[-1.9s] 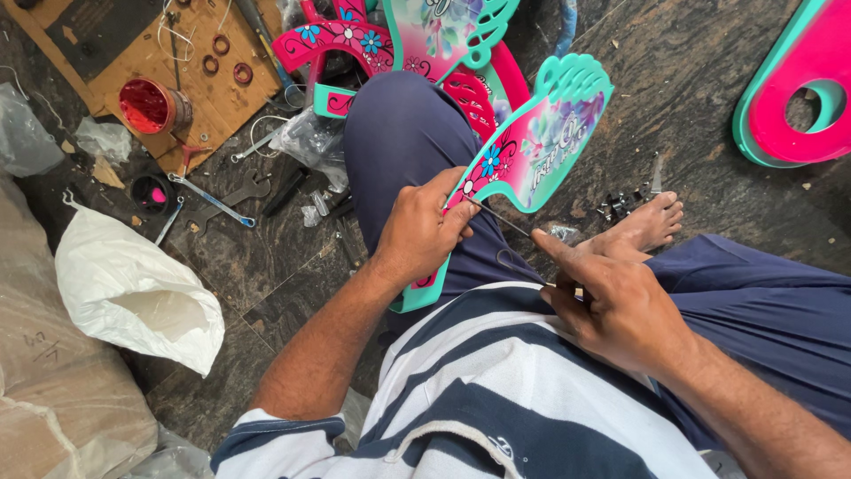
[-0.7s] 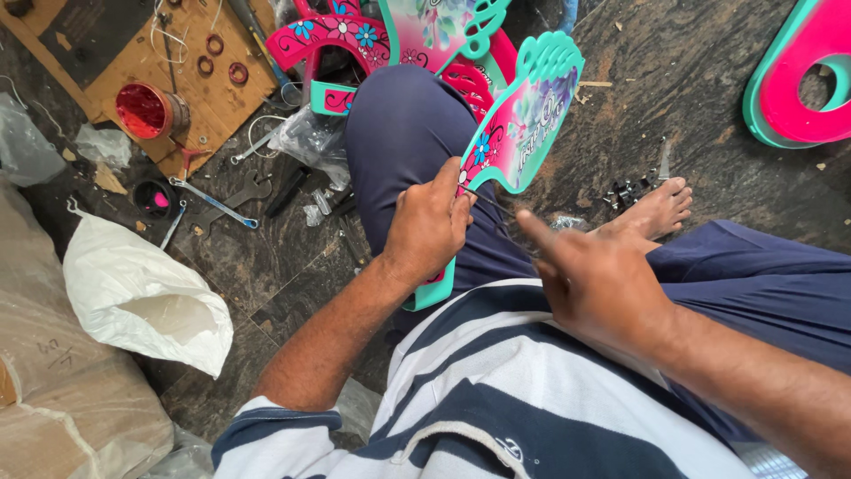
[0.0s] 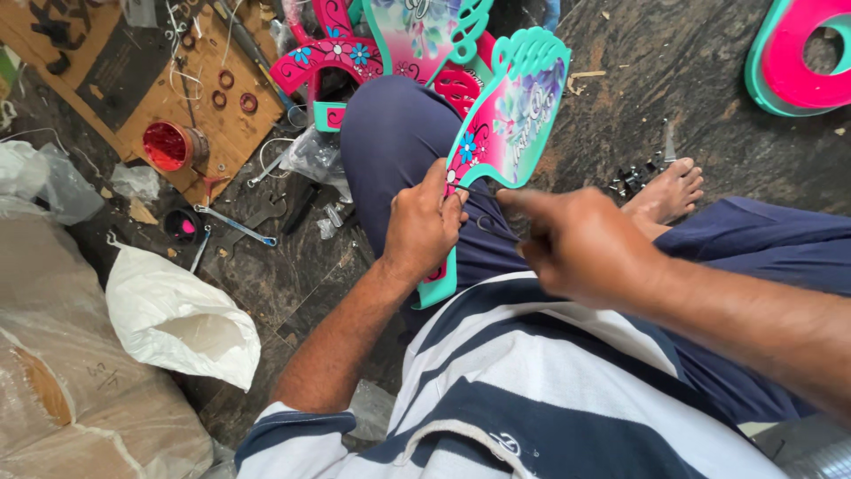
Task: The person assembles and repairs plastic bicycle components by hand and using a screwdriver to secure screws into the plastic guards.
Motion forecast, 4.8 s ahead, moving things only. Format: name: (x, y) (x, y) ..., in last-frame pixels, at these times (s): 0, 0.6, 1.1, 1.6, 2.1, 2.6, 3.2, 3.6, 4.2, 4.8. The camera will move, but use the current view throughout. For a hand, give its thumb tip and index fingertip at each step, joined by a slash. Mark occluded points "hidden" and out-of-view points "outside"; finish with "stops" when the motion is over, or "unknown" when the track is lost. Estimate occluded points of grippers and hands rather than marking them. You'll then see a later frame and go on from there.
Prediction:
teal floral plastic guard half: (492, 130) (490, 126) (471, 29) outside outside outside outside outside hidden (808, 298)
teal floral plastic guard half: (415, 33) (415, 33) (415, 33) (415, 33) (415, 33) (406, 19) outside (699, 337) (773, 302) (702, 359)
bent metal rod tool: (492, 216) (503, 208) (514, 209) (521, 211) stops
left hand: (461, 190)/(457, 174) (460, 183)/(456, 159) (449, 90)/(437, 69) (489, 97)/(485, 81) (667, 131)/(670, 84) (386, 22)/(330, 18) outside (683, 186)/(638, 167) (692, 300)/(693, 273) (651, 72)/outside
right hand: (523, 250)/(499, 194) (530, 250)/(505, 185) (599, 202)/(591, 167) (598, 97)/(569, 80) (748, 54)/(768, 21) (715, 63)/(740, 38) outside outside unknown

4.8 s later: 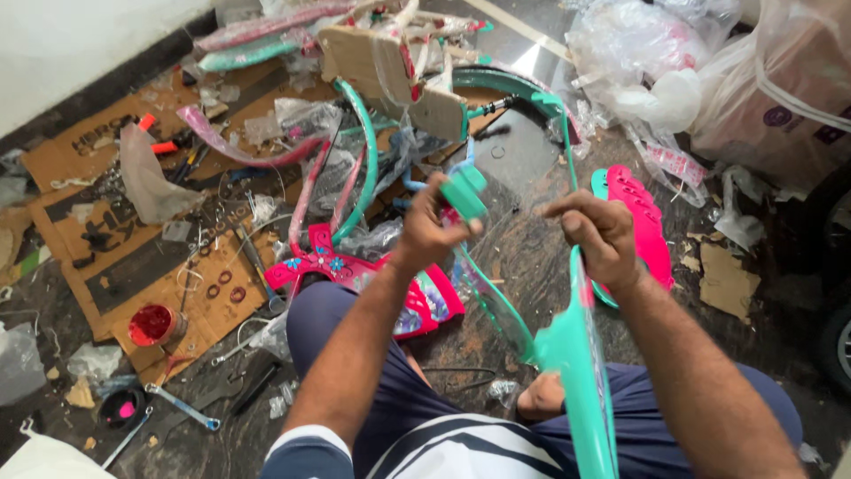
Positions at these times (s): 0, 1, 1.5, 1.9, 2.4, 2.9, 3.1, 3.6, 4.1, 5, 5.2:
teal floral plastic guard half: (580, 326) (480, 291) (508, 302) (494, 306) (521, 245) (503, 216) (508, 213) (506, 211) (490, 235) (472, 253) (471, 253)
teal floral plastic guard half: (489, 293) (446, 299) (458, 278) (461, 251) (530, 203) (494, 188) (485, 201) (483, 195) (446, 180) (387, 220) (385, 221)
small metal screw: hidden hidden hidden hidden hidden hidden hidden hidden (569, 255) (482, 292) (485, 296)
left hand: (482, 232)/(472, 203) (493, 228)/(499, 235) (465, 211)/(472, 241) (486, 243)/(486, 247) (494, 236)/(484, 243) (489, 255)/(483, 250) (485, 255)/(477, 251) (488, 253)/(479, 254) (491, 277)/(483, 275) (484, 305)/(480, 295) (484, 308)/(482, 292)
right hand: (570, 218)/(553, 209) (521, 220)/(522, 198) (507, 253)/(505, 259) (513, 244)/(512, 257) (526, 213)/(519, 203) (564, 320)/(567, 313) (556, 326)/(557, 324) (549, 323)/(552, 325) (570, 245)/(573, 241) (488, 298)/(486, 286) (490, 300)/(488, 286)

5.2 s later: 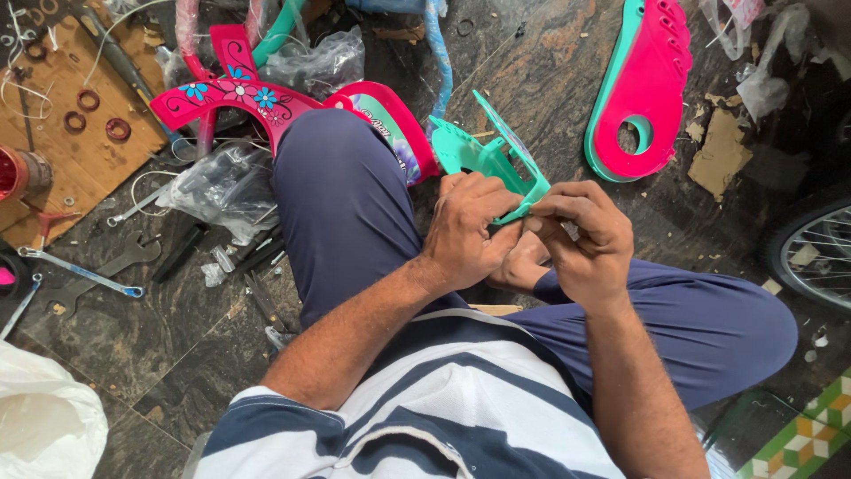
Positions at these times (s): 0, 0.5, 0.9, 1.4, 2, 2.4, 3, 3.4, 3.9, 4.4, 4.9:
teal floral plastic guard half: (513, 144) (510, 150) (517, 150) (512, 162) (525, 156) (522, 157) (524, 159) (526, 158) (519, 163) (488, 178) (492, 178)
teal floral plastic guard half: (460, 152) (462, 158) (469, 168) (463, 174) (472, 165) (472, 167) (472, 170) (472, 167) (463, 179) (443, 203) (472, 228)
small metal screw: (524, 216) hidden hidden hidden hidden (529, 220) (516, 213) (509, 210) (499, 205) (500, 218) (501, 230)
left hand: (516, 229)/(520, 209) (521, 233)/(520, 214) (548, 239)/(550, 216) (533, 237)/(527, 223) (529, 230)/(528, 218) (528, 231)/(526, 219) (526, 231)/(526, 220) (523, 231)/(522, 219) (512, 219)/(496, 211) (480, 243)/(469, 217) (272, 227)/(261, 211)
right hand: (528, 221)/(534, 206) (533, 211)/(543, 207) (564, 224)/(569, 226) (545, 228)/(548, 222) (537, 228)/(545, 213) (538, 226)/(544, 213) (534, 225)/(538, 212) (532, 220)/(541, 211) (536, 205)/(536, 198) (500, 231)/(505, 208) (514, 233)/(519, 214)

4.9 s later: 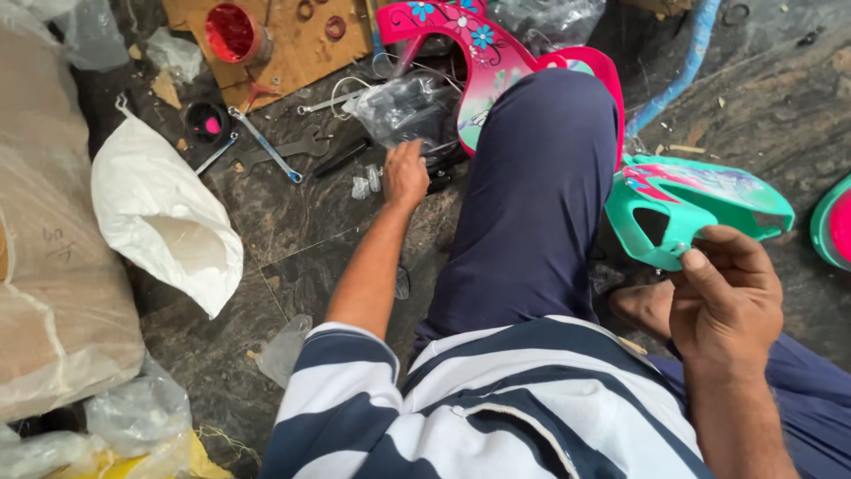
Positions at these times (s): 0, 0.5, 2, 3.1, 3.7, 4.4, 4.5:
teal floral plastic guard half: (698, 189) (725, 193) (712, 210) (742, 170) (753, 130) (782, 142) (782, 142)
teal floral plastic guard half: (645, 233) (658, 234) (725, 239) (744, 211) (762, 183) (757, 173) (757, 173)
small metal screw: (679, 247) (683, 243) hidden (653, 212) (688, 202) (697, 239) (698, 241)
long screwdriver with teal handle: hidden (447, 168) (623, 218) (658, 127) (741, 358) (740, 401) (740, 403)
left hand: (423, 158)/(421, 140) (424, 164)/(425, 157) (525, 190)/(527, 168) (653, 223)/(656, 215) (668, 214)/(678, 201) (695, 241)/(700, 230) (692, 243)/(697, 232)
right hand: (694, 257)/(711, 240) (699, 256)/(720, 230) (808, 246)/(649, 222) (668, 237)/(674, 203) (774, 451)/(808, 421) outside/(805, 471) outside/(803, 474)

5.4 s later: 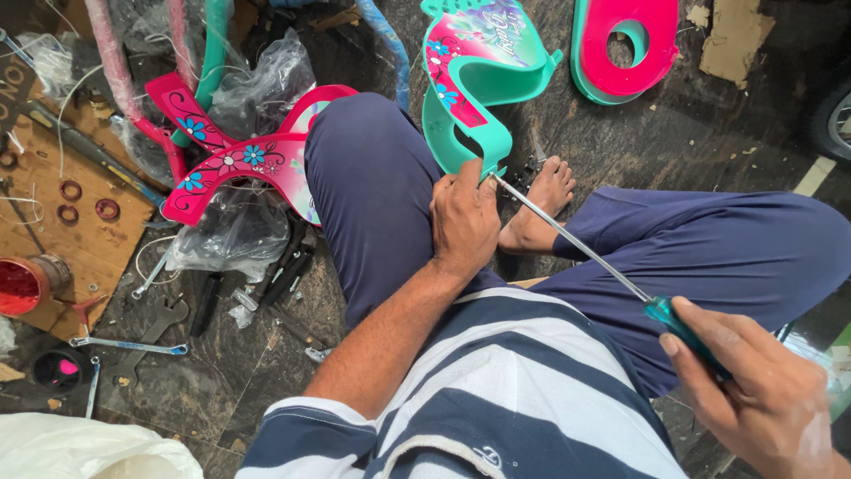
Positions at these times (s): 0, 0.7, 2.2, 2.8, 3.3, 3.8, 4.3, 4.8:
teal floral plastic guard half: (472, 53) (485, 57) (512, 69) (513, 63) (527, 66) (525, 63) (516, 68) (518, 64)
teal floral plastic guard half: (472, 90) (455, 99) (472, 107) (477, 111) (489, 112) (489, 114) (474, 106) (481, 106)
small metal screw: (493, 173) (504, 181) (507, 183) (506, 182) (514, 183) (515, 180) (504, 180) (507, 176)
long screwdriver with teal handle: (614, 271) (619, 286) (623, 291) (620, 290) (630, 296) (634, 289) (624, 289) (629, 279)
left hand: (490, 183)/(483, 163) (496, 190)/(495, 169) (501, 188)/(503, 166) (507, 188)/(506, 166) (513, 190)/(513, 168) (514, 184)/(513, 161) (502, 186)/(503, 164) (505, 181)/(507, 158)
right hand: (668, 345)/(679, 302) (667, 342)/(666, 313) (673, 347)/(675, 315) (678, 361)/(685, 328) (688, 358)/(701, 332) (673, 355)/(689, 330) (677, 341)/(674, 320) (686, 328)/(700, 298)

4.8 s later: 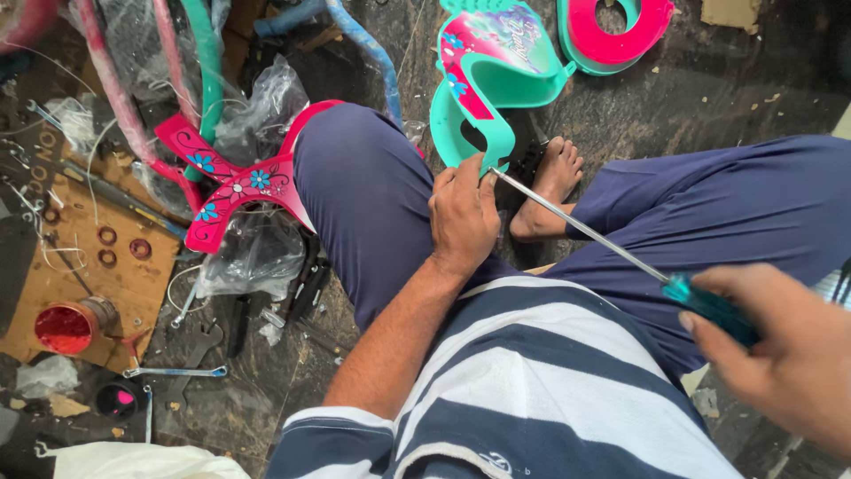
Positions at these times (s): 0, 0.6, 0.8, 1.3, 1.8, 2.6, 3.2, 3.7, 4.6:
teal floral plastic guard half: (485, 56) (466, 96) (416, 114) (342, 70) (376, 98) (354, 181) (423, 130) (423, 97) (442, 217)
teal floral plastic guard half: (455, 104) (501, 145) (456, 165) (401, 161) (437, 284) (357, 263) (471, 271) (470, 41) (474, 180)
long screwdriver with teal handle: (632, 258) (734, 23) (682, 2) outside outside (556, 142) (756, 81) outside (474, 69)
left hand: (491, 175)/(489, 152) (411, 198)/(412, 174) (283, 287)/(274, 255) (146, 380)/(105, 364) outside outside (94, 217)/(90, 182) (553, 197)/(575, 60) (451, 209)/(431, 167)
right hand: (696, 304)/(709, 270) (667, 57)/(670, 77) (631, 21)/(624, 38) (656, 19)/(592, 6) (741, 19)/(609, 4) (557, 180)/(537, 174) (669, 178)/(676, 142) (550, 119)/(559, 100) (507, 178)/(497, 159)

